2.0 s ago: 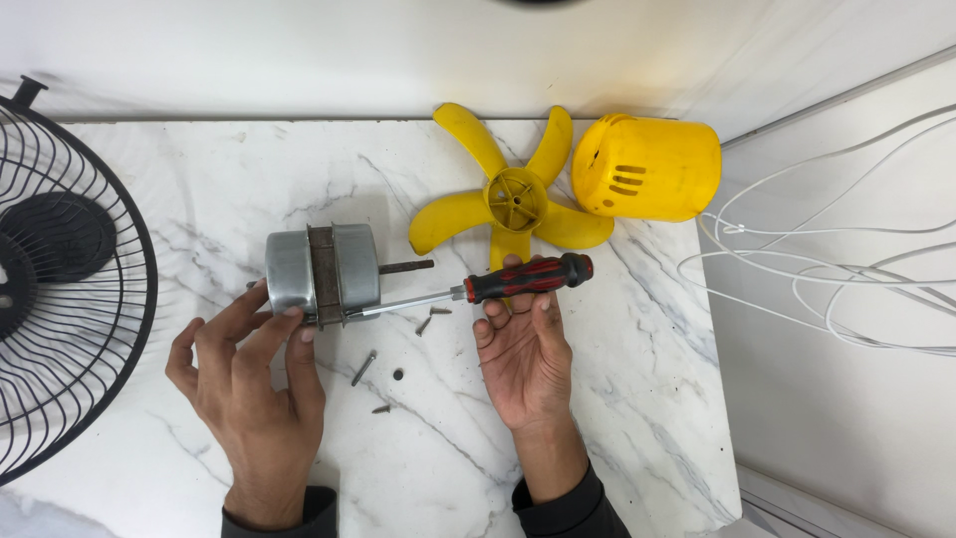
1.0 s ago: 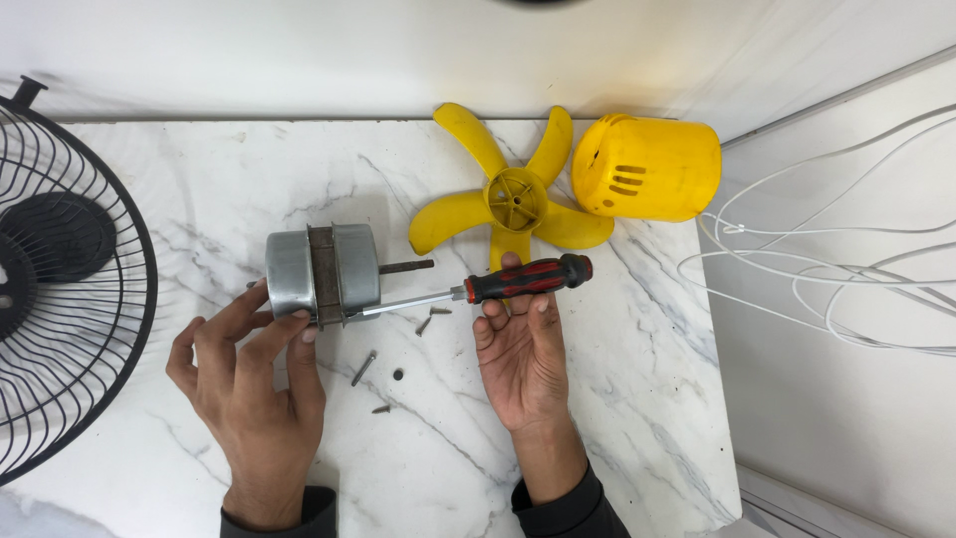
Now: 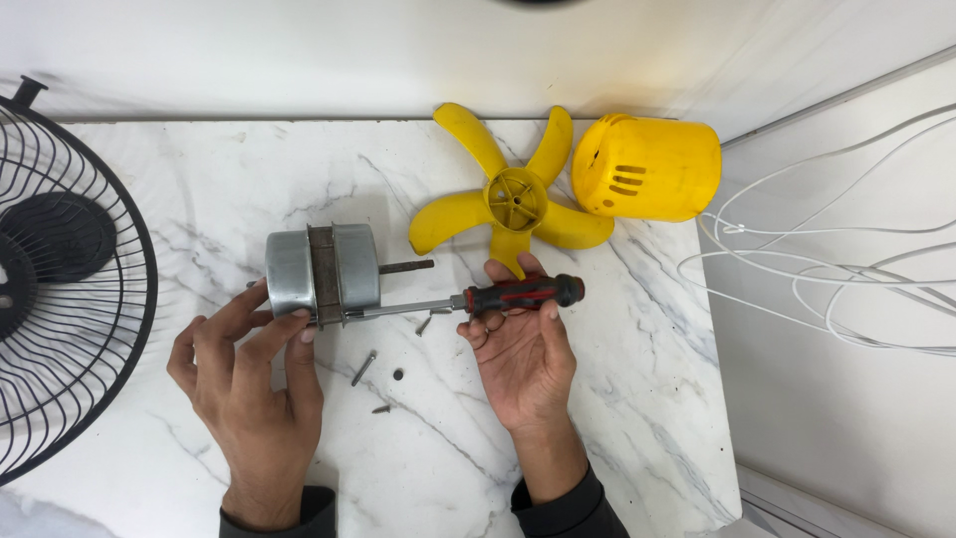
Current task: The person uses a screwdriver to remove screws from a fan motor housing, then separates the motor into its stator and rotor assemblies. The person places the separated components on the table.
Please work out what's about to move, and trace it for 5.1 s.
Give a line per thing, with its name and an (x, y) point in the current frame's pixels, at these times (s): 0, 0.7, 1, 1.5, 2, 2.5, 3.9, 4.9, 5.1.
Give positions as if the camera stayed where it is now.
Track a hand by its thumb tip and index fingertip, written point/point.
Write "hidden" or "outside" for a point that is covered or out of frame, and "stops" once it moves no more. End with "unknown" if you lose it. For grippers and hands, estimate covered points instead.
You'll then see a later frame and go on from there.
right hand: (554, 302)/(524, 255) (548, 304)/(509, 287) (537, 305)/(511, 264) (530, 307)/(516, 265) (534, 303)/(514, 271) (526, 306)/(521, 261) (518, 312)/(521, 262) (510, 310)/(527, 258) (520, 312)/(529, 266)

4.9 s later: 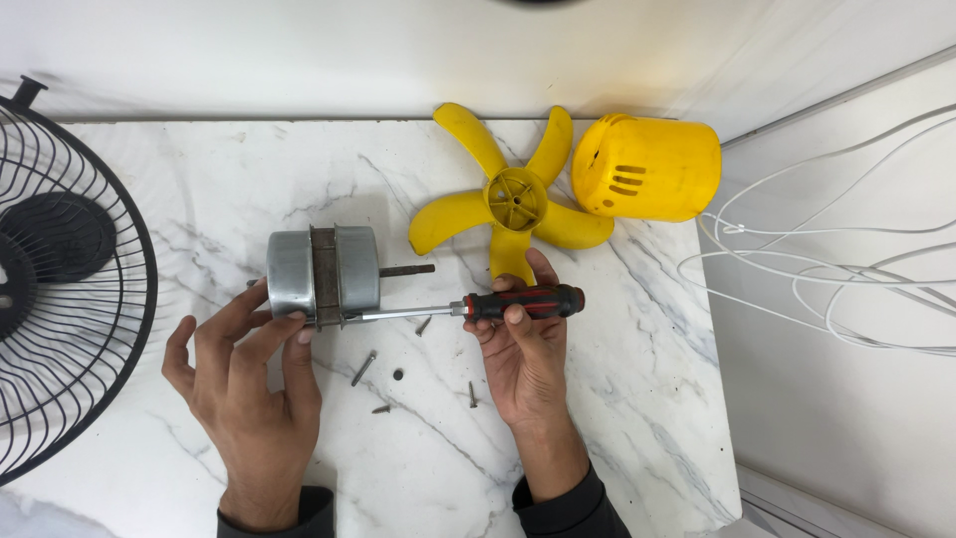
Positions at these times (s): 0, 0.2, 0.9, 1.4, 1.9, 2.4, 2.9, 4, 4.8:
right hand: (511, 310)/(528, 257) (521, 311)/(530, 266) (511, 305)/(529, 252) (527, 305)/(538, 249) (535, 305)/(542, 260) (541, 299)/(538, 256) (531, 303)/(539, 254) (550, 290)/(551, 247) (553, 294)/(559, 247)

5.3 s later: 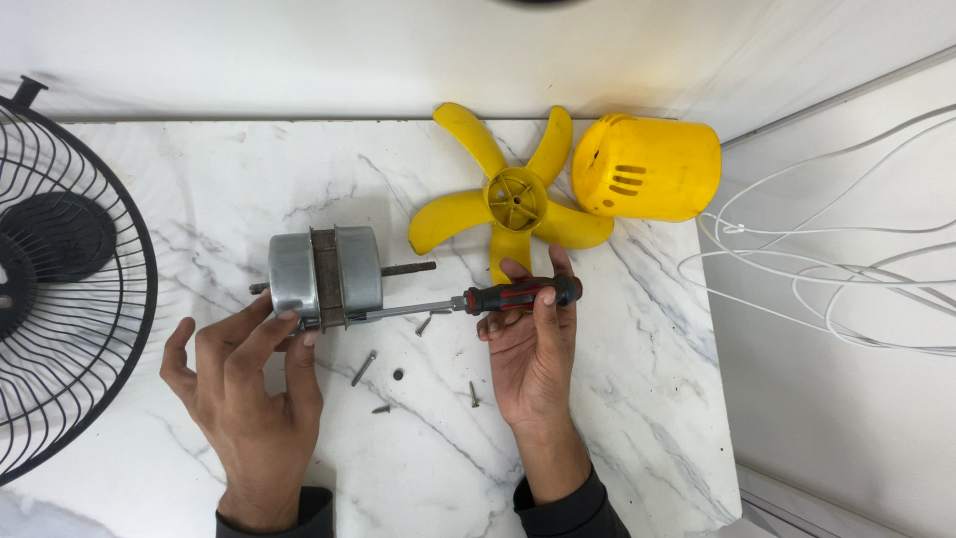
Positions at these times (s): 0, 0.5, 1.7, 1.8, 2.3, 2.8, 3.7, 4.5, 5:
left hand: (305, 338)/(281, 325) (306, 334)/(290, 322) (305, 336)/(289, 325) (305, 332)/(288, 324) (301, 329)/(288, 322) (302, 329)/(288, 322) (302, 330)/(284, 326) (295, 332)/(290, 328) (206, 335)/(213, 328)
right hand: (549, 291)/(554, 250) (565, 298)/(545, 261) (562, 302)/(554, 254) (557, 301)/(554, 250) (553, 302)/(557, 246) (549, 302)/(551, 255) (541, 304)/(549, 280) (543, 307)/(547, 260) (538, 301)/(540, 271)

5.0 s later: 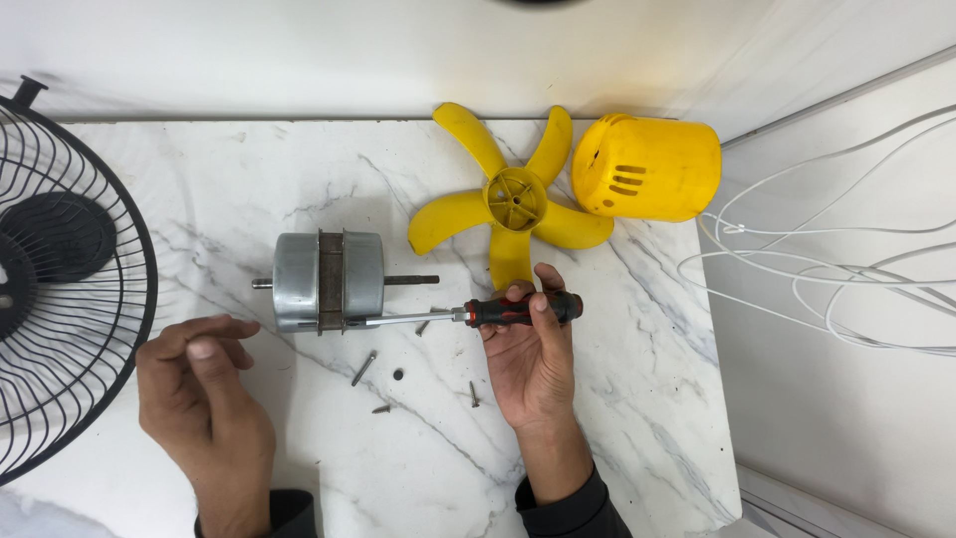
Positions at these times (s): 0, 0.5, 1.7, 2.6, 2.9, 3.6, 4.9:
red and black screwdriver: (488, 312) (488, 319) (490, 328) (451, 337) (431, 315) (402, 316) (403, 331)
left hand: (208, 334)/(214, 328) (254, 335)/(262, 320) (369, 387)/(376, 376) (369, 381)/(350, 358) (349, 366)/(334, 350) (331, 365)/(317, 357) (392, 326)/(291, 260)
right hand: (539, 300)/(541, 271) (548, 295)/(540, 278) (557, 300)/(541, 282) (518, 308)/(504, 283) (487, 311)/(507, 257) (439, 319)/(443, 295) (501, 307)/(484, 295)

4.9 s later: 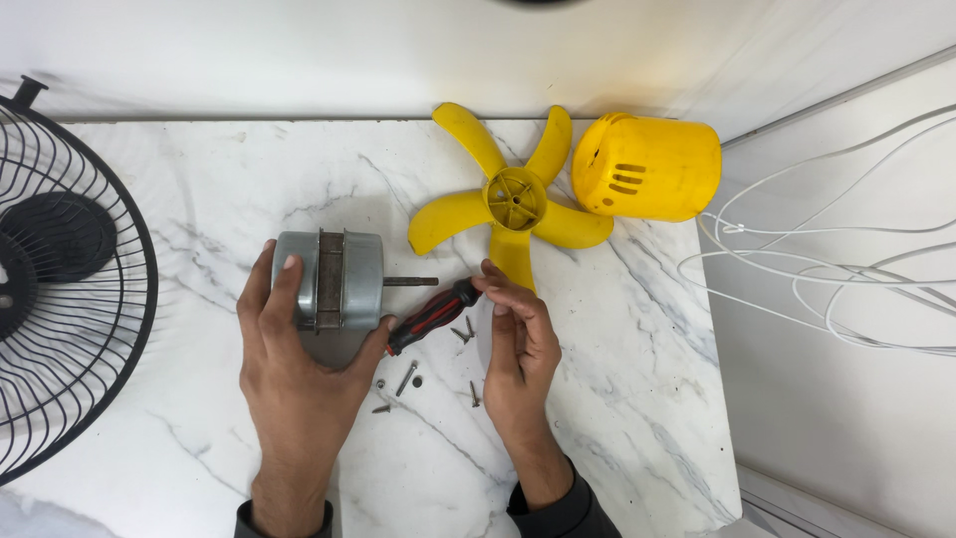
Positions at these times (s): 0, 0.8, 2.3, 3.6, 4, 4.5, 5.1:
left hand: (392, 325)/(291, 258) (345, 342)/(277, 313) (309, 338)/(298, 332) (314, 344)/(304, 336) (314, 345)/(304, 337) (316, 346)/(308, 336) (314, 349)/(312, 338)
right hand: (501, 306)/(484, 294) (371, 386)/(361, 338) (373, 371)/(357, 323) stops

